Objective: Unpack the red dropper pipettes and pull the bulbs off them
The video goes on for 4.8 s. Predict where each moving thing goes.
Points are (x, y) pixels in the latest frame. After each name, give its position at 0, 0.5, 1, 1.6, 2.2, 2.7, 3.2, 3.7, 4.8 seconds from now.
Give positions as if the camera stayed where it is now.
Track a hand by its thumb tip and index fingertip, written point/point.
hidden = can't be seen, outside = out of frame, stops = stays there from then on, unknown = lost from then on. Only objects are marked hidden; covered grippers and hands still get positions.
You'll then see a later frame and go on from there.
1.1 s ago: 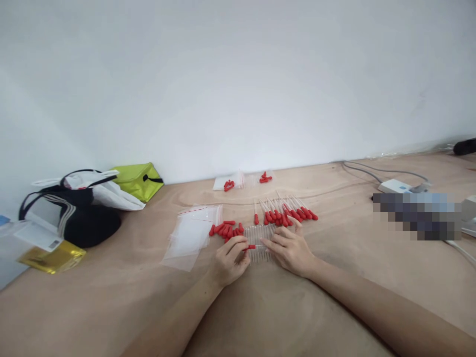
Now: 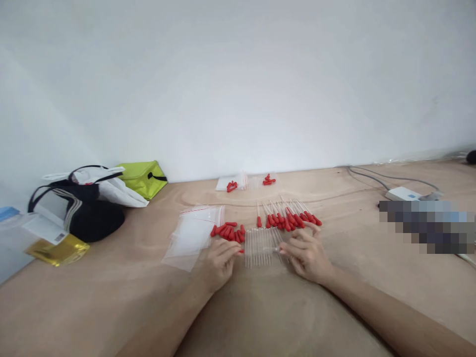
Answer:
red dropper bulb: (240, 252) (219, 220) hidden hidden hidden hidden hidden hidden hidden
clear glass pipette tube: (278, 249) (274, 233) hidden hidden hidden hidden hidden hidden hidden
red dropper bulb: (259, 222) (259, 222) (259, 222) (250, 209) (254, 248) (256, 257) (254, 261) (203, 243) hidden
clear glass pipette tube: (258, 210) (258, 210) (258, 210) (256, 196) (266, 248) (266, 257) (265, 260) (272, 234) hidden
left hand: (238, 252)/(244, 252) (218, 220)/(215, 217) (257, 220)/(251, 224) (249, 212)/(248, 216) (253, 250)/(249, 255) (257, 257)/(256, 257) (252, 258)/(255, 262) (198, 249)/(204, 241) (249, 220)/(248, 222)
right hand: (283, 250)/(279, 251) (280, 238)/(275, 236) (267, 259)/(269, 238) (279, 236)/(275, 225) (270, 250)/(264, 242) (271, 256)/(269, 256) (271, 259)/(269, 258) (280, 239)/(275, 236) (279, 232)/(277, 230)

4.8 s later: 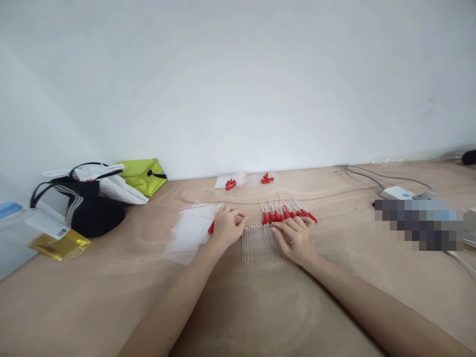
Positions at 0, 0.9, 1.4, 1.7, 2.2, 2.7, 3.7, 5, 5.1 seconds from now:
red dropper bulb: hidden (243, 239) (251, 247) (251, 252) (250, 258) (248, 260) (217, 224) hidden hidden
clear glass pipette tube: hidden (258, 234) (262, 247) (261, 253) (259, 258) (260, 260) (262, 242) hidden hidden
clear glass pipette tube: hidden hidden hidden hidden hidden hidden hidden (257, 220) (257, 233)
left hand: (246, 217)/(245, 219) (237, 241)/(237, 241) (254, 251)/(255, 241) (253, 253)/(253, 252) (249, 257)/(249, 261) (248, 260)/(250, 263) (225, 221)/(220, 219) (246, 227)/(246, 230) (244, 237)/(243, 238)
right hand: (275, 229)/(273, 227) (270, 239)/(266, 223) (264, 246)/(260, 244) (266, 252)/(263, 251) (265, 257)/(263, 256) (266, 259)/(264, 259) (263, 240)/(263, 239) (275, 234)/(281, 214) (270, 242)/(271, 219)

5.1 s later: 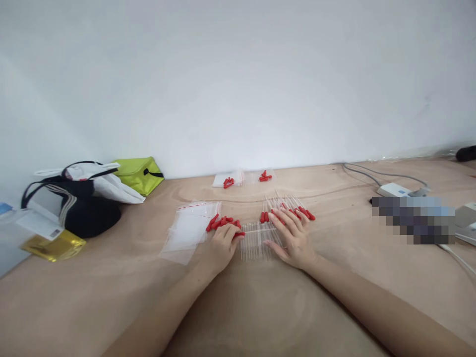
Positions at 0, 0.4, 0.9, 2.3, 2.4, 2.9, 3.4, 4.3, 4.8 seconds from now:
red dropper bulb: (239, 234) (247, 242) (248, 252) (211, 225) (211, 225) (211, 225) hidden hidden hidden
clear glass pipette tube: (254, 231) (258, 242) (258, 253) (259, 239) (259, 239) (264, 240) hidden hidden hidden
left hand: (241, 236)/(241, 237) (249, 243)/(249, 240) (250, 253)/(250, 254) (217, 222)/(212, 222) (216, 221)/(213, 222) (214, 222)/(209, 215) (219, 226)/(217, 219) (255, 240)/(255, 241) (254, 246)/(253, 250)
right hand: (268, 240)/(268, 217) (260, 243)/(257, 240) (263, 253)/(261, 252) (256, 250)/(260, 235) (255, 253)/(259, 235) (276, 220)/(281, 218) (284, 218)/(283, 215) (265, 243)/(263, 239) (269, 250)/(266, 250)

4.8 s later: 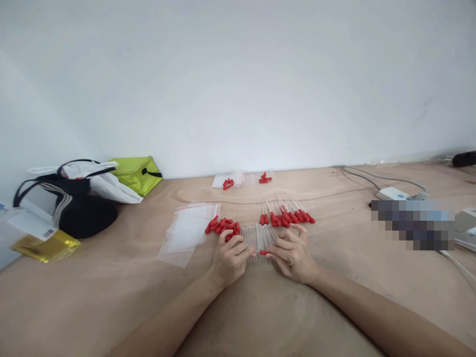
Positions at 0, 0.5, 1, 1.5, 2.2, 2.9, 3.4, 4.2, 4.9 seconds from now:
red dropper bulb: (264, 252) (279, 251) (301, 229) (295, 231) (289, 233) (283, 237) stops
clear glass pipette tube: (255, 252) (244, 248) (244, 228) (245, 241) hidden hidden hidden hidden hidden
red dropper bulb: hidden hidden hidden hidden hidden (275, 250) (269, 260) (301, 231) hidden
clear glass pipette tube: hidden hidden hidden hidden hidden (261, 250) (259, 259) (240, 231) (245, 241)
left hand: (254, 249)/(253, 253) (241, 249)/(242, 252) (236, 239)/(244, 228) (257, 253)/(253, 246) (257, 261)/(250, 242) (258, 253)/(261, 246) (256, 257)/(254, 259) (230, 243)/(241, 231) (246, 248)/(249, 237)
right hand: (270, 253)/(266, 253) (285, 253)/(280, 254) (302, 234)/(302, 232) (298, 232)/(301, 236) (271, 215)/(278, 220) (282, 250)/(278, 250) (272, 259)/(269, 257) (296, 235)/(307, 237) (280, 241)/(283, 233)

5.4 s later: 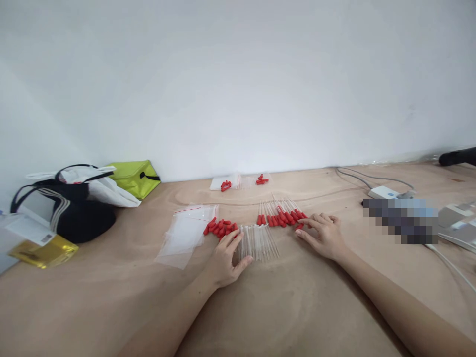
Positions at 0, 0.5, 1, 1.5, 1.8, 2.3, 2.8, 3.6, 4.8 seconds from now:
red dropper bulb: hidden hidden hidden (275, 236) (264, 247) (265, 254) (266, 257) (307, 226) hidden
clear glass pipette tube: hidden hidden hidden (259, 231) (253, 247) (256, 255) (257, 257) (241, 232) hidden
left hand: (248, 259)/(245, 234) (246, 265)/(247, 235) (246, 261)/(245, 236) (242, 246)/(245, 228) (254, 247)/(256, 246) (255, 254)/(255, 255) (250, 253)/(251, 256) (238, 240)/(245, 231) (260, 266)/(253, 234)
right hand: (298, 232)/(299, 225) (306, 226)/(303, 222) (282, 214)/(286, 218) (283, 236)/(280, 238) (271, 244)/(267, 246) (266, 256)/(266, 254) (272, 256)/(272, 259) (305, 228)/(309, 231) (290, 213)/(294, 219)

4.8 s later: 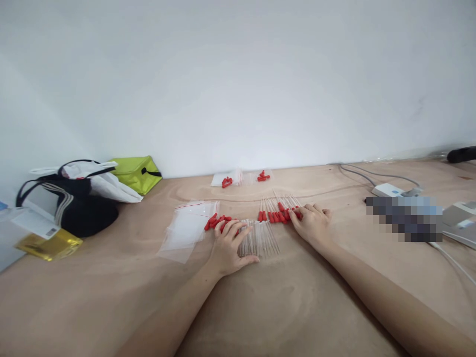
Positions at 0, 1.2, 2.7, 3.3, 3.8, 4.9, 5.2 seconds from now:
red dropper bulb: (297, 212) (263, 246) (305, 221) (306, 226) hidden hidden hidden
clear glass pipette tube: hidden (253, 247) (241, 222) (250, 232) hidden hidden hidden
left hand: (261, 262)/(253, 231) (248, 246)/(248, 248) (236, 230)/(243, 220) (258, 244)/(259, 234) (260, 258)/(260, 232) (248, 238)/(253, 231) (254, 241)/(253, 242)
right hand: (291, 210)/(295, 215) (264, 252)/(260, 245) (302, 223)/(304, 224) (297, 225)/(302, 226) (302, 218)/(307, 219) (273, 238)/(270, 238) (266, 245)/(264, 239)

